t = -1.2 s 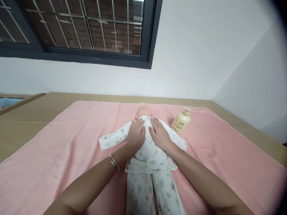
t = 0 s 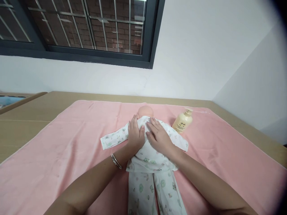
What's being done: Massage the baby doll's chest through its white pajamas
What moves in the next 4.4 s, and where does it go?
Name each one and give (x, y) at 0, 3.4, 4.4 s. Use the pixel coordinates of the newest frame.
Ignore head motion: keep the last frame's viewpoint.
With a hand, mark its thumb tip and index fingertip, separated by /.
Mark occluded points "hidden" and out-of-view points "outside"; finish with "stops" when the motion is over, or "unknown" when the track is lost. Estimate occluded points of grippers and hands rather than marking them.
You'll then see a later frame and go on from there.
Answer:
left hand: (142, 125)/(137, 115) (174, 104)/(178, 106) (153, 120)/(161, 122)

